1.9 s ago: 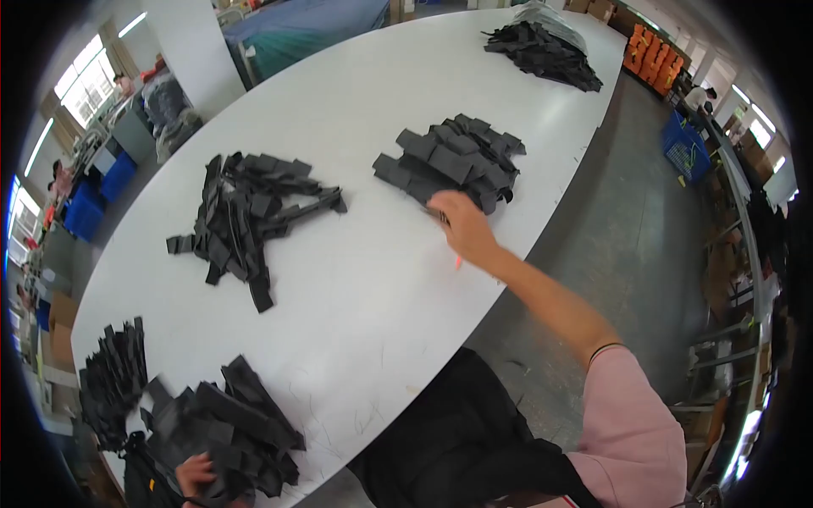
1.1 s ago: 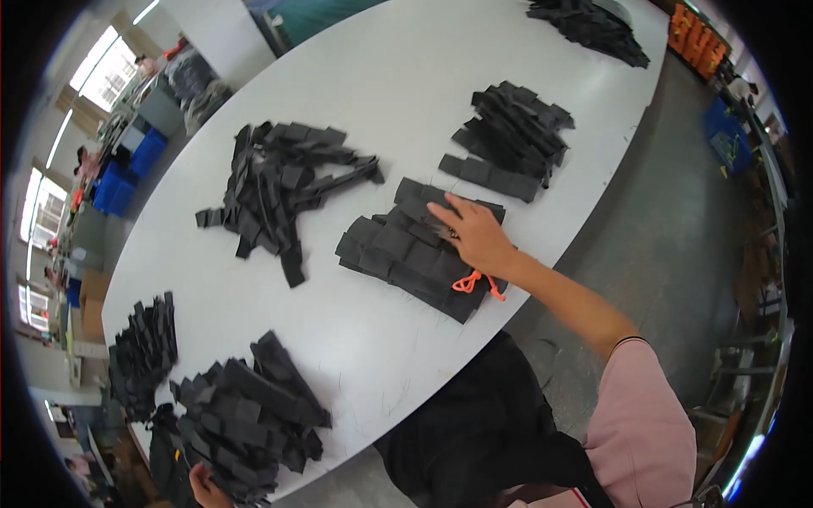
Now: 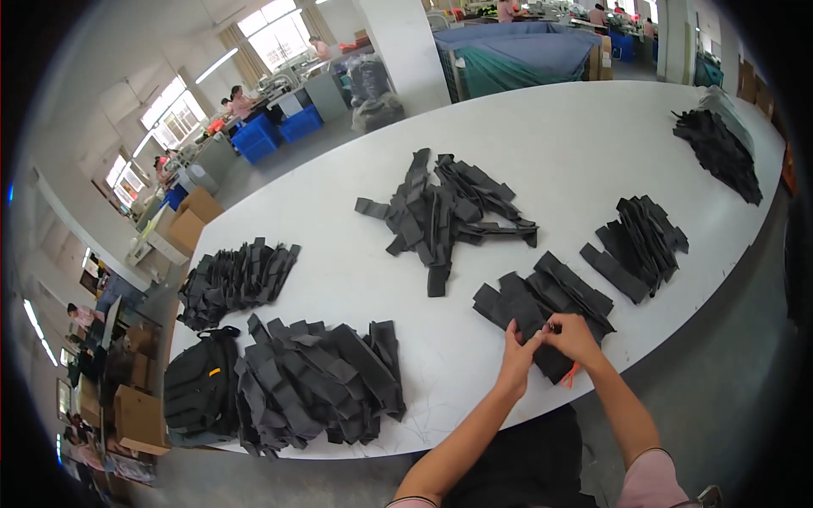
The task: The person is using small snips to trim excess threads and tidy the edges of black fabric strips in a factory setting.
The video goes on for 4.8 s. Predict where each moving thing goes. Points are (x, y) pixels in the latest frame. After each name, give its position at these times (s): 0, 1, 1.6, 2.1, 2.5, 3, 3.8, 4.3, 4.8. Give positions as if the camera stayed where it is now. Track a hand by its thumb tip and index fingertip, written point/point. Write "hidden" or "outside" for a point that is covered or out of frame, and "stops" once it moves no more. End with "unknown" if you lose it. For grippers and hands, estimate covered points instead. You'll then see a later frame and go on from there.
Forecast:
thread snips with orange cord: (551, 329) (529, 356) (530, 363) (512, 365) (509, 387) (510, 407) (515, 415) (505, 424) (506, 425)
black fabric strip with loops: (526, 334) (498, 368) (499, 366) (486, 375) (488, 410) (477, 425) (480, 443) stops
left hand: (541, 331)/(516, 321) (508, 383)/(489, 350) (512, 398)/(493, 362) (474, 385)/(468, 365) (471, 400)/(479, 400) (459, 391)/(478, 410) (476, 401)/(487, 425) stops
right hand: (543, 338)/(549, 334) (505, 371)/(511, 361) (503, 379)/(512, 364) (518, 379)/(512, 360) (510, 403)/(498, 393) (514, 414)/(508, 394) (517, 425)/(507, 410) (518, 430)/(508, 416) (519, 431)/(509, 417)

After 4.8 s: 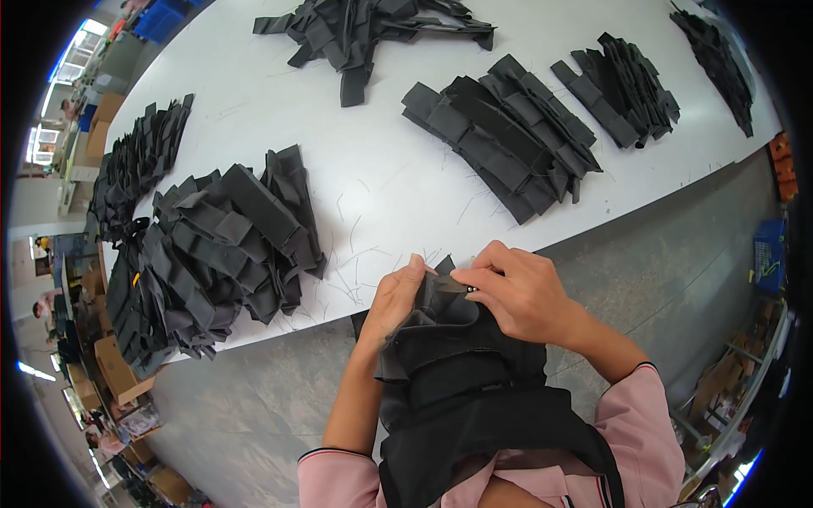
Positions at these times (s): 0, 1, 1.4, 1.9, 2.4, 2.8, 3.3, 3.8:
thread snips with orange cord: (459, 287) (451, 309) (448, 314) (449, 311) (479, 314) (454, 276) (445, 289) (445, 288)
black fabric strip with loops: (423, 315) (410, 337) (406, 341) (407, 340) (443, 281) (414, 269) (405, 254) (403, 251)
left hand: (416, 251)/(440, 285) (414, 261)/(437, 292) (421, 264)/(445, 296) (416, 263)/(441, 295) (435, 284)/(430, 260) (433, 302)/(406, 267) (428, 291)/(391, 259) (424, 289)/(386, 254)
right hand: (476, 296)/(462, 276) (476, 309)/(458, 298) (472, 317)/(458, 305) (473, 316)/(456, 303) (478, 296)/(467, 289) (464, 289)/(449, 267) (473, 303)/(458, 284) (465, 303)/(456, 282)

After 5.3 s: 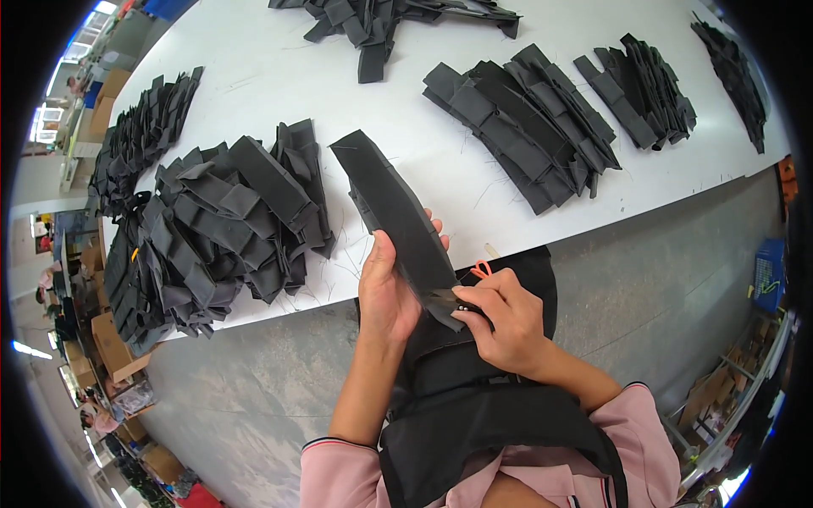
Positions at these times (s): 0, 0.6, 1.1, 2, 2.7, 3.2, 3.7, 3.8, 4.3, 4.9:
thread snips with orange cord: (453, 300) (449, 296) (437, 269) (464, 267) (440, 293) (435, 291) (425, 296) (425, 297) (424, 294) (441, 289)
black fabric strip with loops: (400, 226) (401, 226) (401, 223) (407, 236) (401, 247) (401, 246) (415, 250) (415, 251) (420, 250) (402, 248)
left hand: (372, 232)/(412, 210) (373, 233)/(412, 210) (381, 238)/(418, 216) (384, 242)/(409, 228) (399, 252)/(418, 257) (391, 248)/(414, 256) (412, 258)/(451, 250) (414, 258)/(453, 249) (418, 258)/(457, 248) (371, 245)/(402, 256)
right hand: (461, 307)/(464, 289) (461, 302)/(460, 287) (447, 277)/(446, 256) (468, 276)/(472, 259) (437, 300)/(442, 281) (436, 299)/(438, 280) (431, 307)/(434, 287) (431, 307)/(431, 287) (435, 300)/(432, 288) (460, 301)/(455, 284)

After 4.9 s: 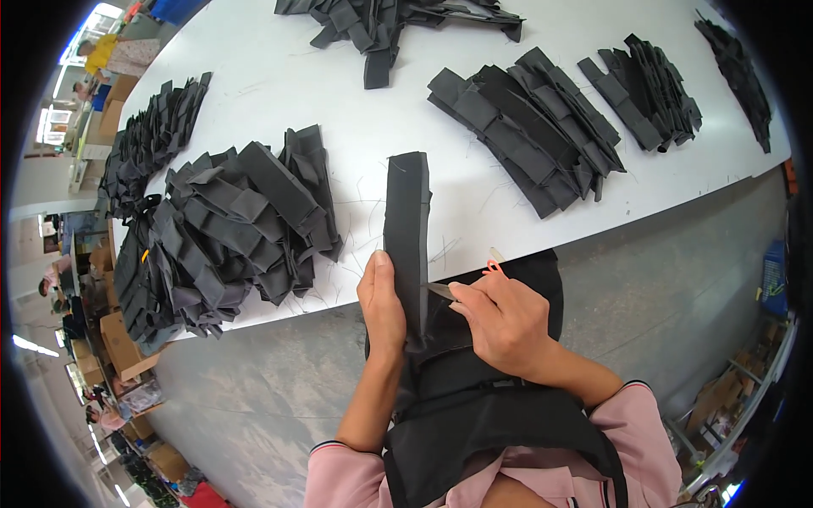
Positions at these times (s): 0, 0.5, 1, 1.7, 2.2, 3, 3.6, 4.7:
thread snips with orange cord: (445, 292) (471, 270) (485, 274) (477, 260) (472, 233) (448, 254) (447, 252) (468, 233)
black fabric strip with loops: (408, 251) (415, 251) (424, 282) (414, 288) (444, 288) (429, 289) (425, 297) (418, 305)
left hand: (377, 249)/(407, 260) (390, 259)/(401, 281) (406, 257)/(436, 250) (414, 269)/(433, 269) (447, 266)/(444, 231) (411, 265)/(433, 239) (406, 258)/(428, 248) (414, 266)/(428, 232)
right hand: (464, 304)/(458, 288) (462, 280)/(469, 262) (480, 285)/(487, 256) (477, 260)/(475, 244) (469, 243)/(462, 219) (454, 259)/(448, 243) (452, 259)/(447, 243) (471, 242)/(468, 220)

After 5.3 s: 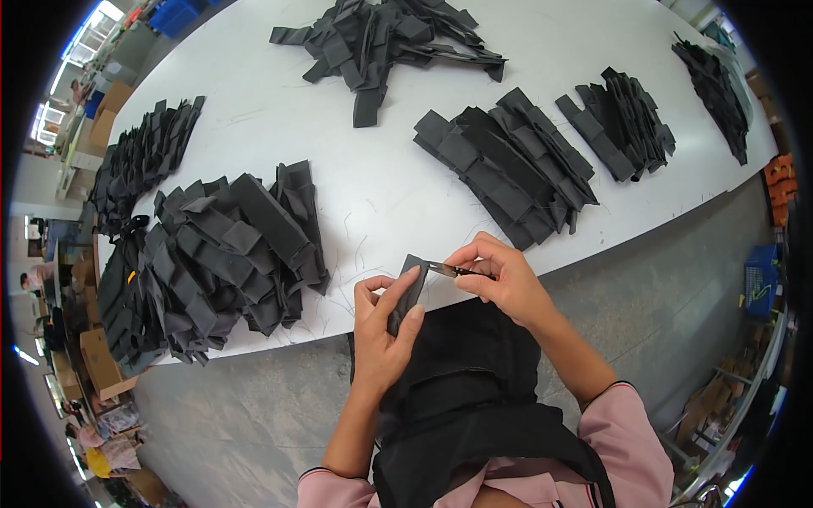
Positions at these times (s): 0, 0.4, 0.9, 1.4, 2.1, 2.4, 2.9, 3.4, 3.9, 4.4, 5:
thread snips with orange cord: (456, 272) (457, 269) (464, 282) (460, 285) (472, 246) (454, 240) (451, 292) (436, 290) (431, 295) stops
black fabric strip with loops: (401, 317) (401, 322) (412, 348) (409, 353) (430, 310) (421, 315) (419, 313) (420, 316) stops
left hand: (423, 311)/(414, 273) (419, 308)/(416, 272) (411, 307)/(430, 276) (403, 303)/(432, 274) (443, 314)/(391, 255) (431, 304)/(437, 289) (426, 298)/(431, 287) (429, 304)/(431, 290) (430, 304)/(430, 290) (435, 309)/(432, 291) (439, 312)/(436, 295)
right hand: (458, 279)/(452, 261) (464, 286)/(453, 272) (457, 287)/(458, 268) (456, 291)/(457, 272) (446, 260)/(450, 263) (436, 251)/(437, 250) (458, 298)/(455, 280) (447, 297)/(443, 279) (441, 304)/(436, 282) (449, 303)/(442, 284) (445, 308)/(442, 285)

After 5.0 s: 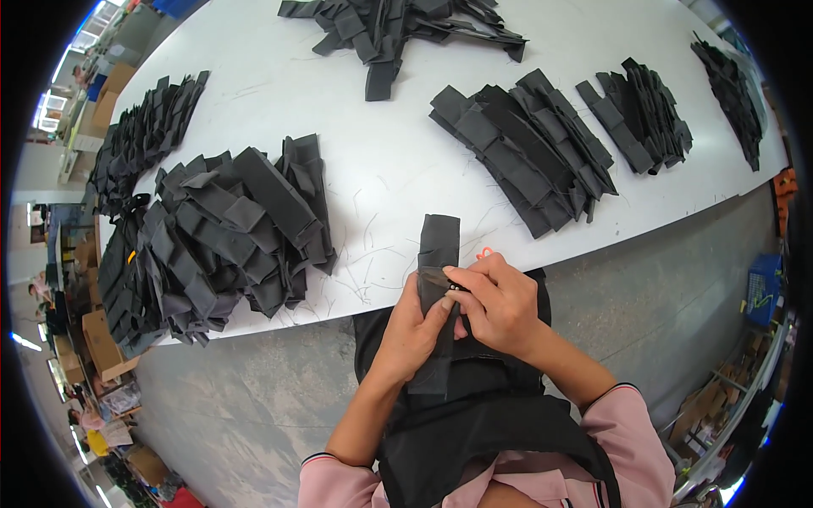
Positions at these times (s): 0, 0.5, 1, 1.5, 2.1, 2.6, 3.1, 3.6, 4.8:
thread snips with orange cord: (447, 283) (457, 273) (473, 270) (457, 282) (484, 281) (473, 294) (471, 308) (480, 263) (475, 266)
black fabric strip with loops: (433, 305) (435, 305) (438, 313) (439, 309) (435, 301) (442, 290) (438, 284) stops
left hand: (450, 297)/(447, 279) (450, 299)/(450, 279) (457, 311)/(457, 290) (455, 306)/(457, 285) (451, 293)/(446, 279) (433, 278)/(448, 281) (434, 274)/(443, 273) (446, 287)/(445, 275) (443, 291)/(441, 272)
right hand: (457, 293)/(455, 269) (476, 280)/(470, 260) (482, 280)/(475, 259) (473, 288)/(464, 271) (479, 284)/(477, 269) (458, 286)/(456, 274) (459, 309)/(452, 288) (482, 272)/(488, 251) (479, 277)/(483, 258)

